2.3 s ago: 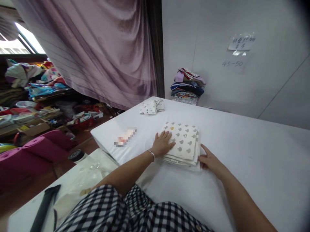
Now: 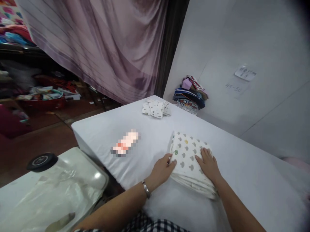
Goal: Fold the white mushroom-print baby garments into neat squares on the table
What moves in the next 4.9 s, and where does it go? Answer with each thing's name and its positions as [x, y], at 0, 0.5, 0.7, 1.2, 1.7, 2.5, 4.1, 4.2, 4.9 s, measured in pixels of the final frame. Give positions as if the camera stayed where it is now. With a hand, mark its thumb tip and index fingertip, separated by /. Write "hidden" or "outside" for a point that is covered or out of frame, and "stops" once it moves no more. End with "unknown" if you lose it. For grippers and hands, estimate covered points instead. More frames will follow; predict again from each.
folded white mushroom-print garment: [191, 162] [190, 162] [190, 162] [190, 162] [189, 161] [190, 161] [192, 160] [193, 160] [199, 164]
left hand: [175, 161]/[173, 157] [177, 165]/[175, 158] [176, 157]/[174, 155] [175, 151]/[174, 149] [179, 131]/[176, 131] [189, 148]/[186, 139] [178, 157]/[170, 148] [180, 159]/[171, 150] [179, 154]/[173, 142]
right hand: [197, 157]/[201, 150] [188, 152]/[191, 145] stops

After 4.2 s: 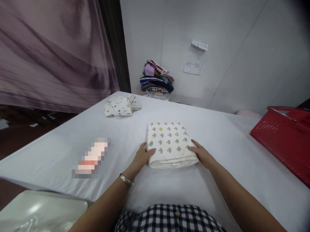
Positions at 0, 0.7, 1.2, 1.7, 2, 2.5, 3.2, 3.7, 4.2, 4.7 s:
folded white mushroom-print garment: [170, 144] [176, 145] stops
left hand: [157, 149]/[148, 143] [155, 145]/[148, 135] [158, 132]/[152, 129] [159, 148]/[153, 145] [187, 157]/[185, 154] [204, 151]/[195, 148] [200, 148]/[198, 150] [201, 152]/[197, 152] [197, 149]/[195, 150] [197, 150]/[196, 150]
right hand: [190, 145]/[192, 139] [208, 150]/[210, 148] [201, 148]/[207, 143] [205, 139]/[207, 136] [206, 150]/[204, 150] [205, 151]/[203, 152] [204, 151]/[204, 152] [204, 151]/[205, 152] [207, 150]/[206, 148] [203, 151]/[203, 154]

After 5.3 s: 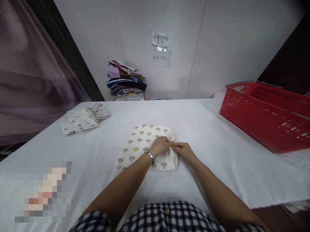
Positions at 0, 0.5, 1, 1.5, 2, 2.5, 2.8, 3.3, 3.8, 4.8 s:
left hand: [173, 142]/[168, 147] [170, 142]/[168, 146] [170, 144]/[168, 144] [171, 144]/[168, 146] [167, 143]/[167, 143] [173, 140]/[169, 145] [170, 141]/[168, 144] [173, 139]/[169, 144] [163, 142]/[166, 141] [134, 140]/[130, 137]
right hand: [173, 148]/[171, 148] [180, 142]/[179, 143] [174, 147]/[175, 147] [175, 147]/[175, 147] [173, 146]/[173, 145] [172, 147]/[169, 145] [173, 145]/[171, 146] [172, 146]/[169, 146] [171, 147]/[170, 142] [168, 145]/[168, 142]

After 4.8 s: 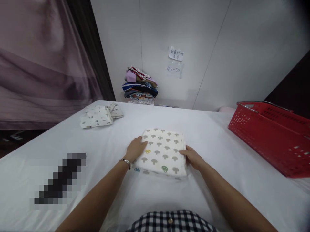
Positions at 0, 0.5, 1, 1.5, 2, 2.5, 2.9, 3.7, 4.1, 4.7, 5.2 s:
folded white mushroom-print garment: [161, 153] [161, 154] [162, 153] [161, 153] [162, 152] [163, 153] [163, 156] [162, 153] [161, 157] [160, 156] [147, 149]
left hand: [146, 142]/[142, 139] [145, 142]/[143, 137] [156, 154]/[154, 144] [156, 154]/[154, 144] [159, 148]/[156, 139] [159, 140]/[156, 132] [159, 140]/[156, 132] [158, 157]/[156, 146] [138, 156]/[136, 150] [137, 151]/[136, 145] [117, 138]/[120, 141]
right hand: [180, 152]/[179, 149] [178, 152]/[180, 150] [169, 147]/[174, 137] [165, 152]/[171, 140] [161, 164]/[166, 149] [162, 161]/[166, 148] [169, 146]/[174, 138] [162, 171]/[165, 154] [179, 160]/[182, 148] [177, 155]/[184, 148] [160, 155]/[169, 144]

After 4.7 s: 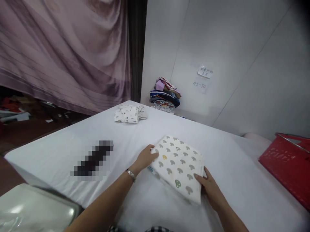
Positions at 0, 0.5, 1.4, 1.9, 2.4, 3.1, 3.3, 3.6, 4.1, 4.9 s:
folded white mushroom-print garment: [177, 166] [166, 155] [167, 155] [165, 156] [165, 159] [163, 157] [164, 156] stops
left hand: [157, 153]/[155, 147] [142, 136]/[143, 139] [137, 145]/[141, 143] [137, 146]/[142, 143] [138, 147]/[143, 142] stops
right hand: [196, 171]/[203, 166] [179, 165]/[187, 157] [179, 167]/[188, 157] [180, 168]/[188, 158] [187, 166]/[196, 157] [159, 159]/[163, 149] [164, 153]/[168, 146] [172, 152]/[176, 145] [178, 151]/[182, 145] [162, 189]/[160, 170]

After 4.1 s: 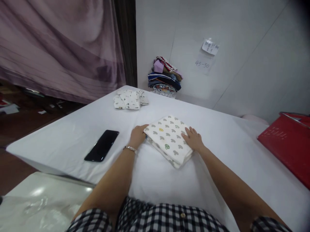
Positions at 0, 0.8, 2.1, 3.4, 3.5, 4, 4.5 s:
folded white mushroom-print garment: [170, 139] [171, 138] [172, 139] [183, 139] [186, 139] [198, 136] [186, 162]
left hand: [144, 132]/[149, 126] [145, 133]/[149, 127] [159, 159]/[171, 147] [178, 158]/[185, 146] [180, 155]/[186, 144] [183, 139]/[186, 128] [175, 129]/[172, 134]
right hand: [183, 134]/[186, 129] [172, 168]/[169, 152] [201, 145]/[194, 135] [207, 128]/[204, 122] [210, 126]/[207, 120] [218, 135]/[213, 130] [215, 139]/[200, 143]

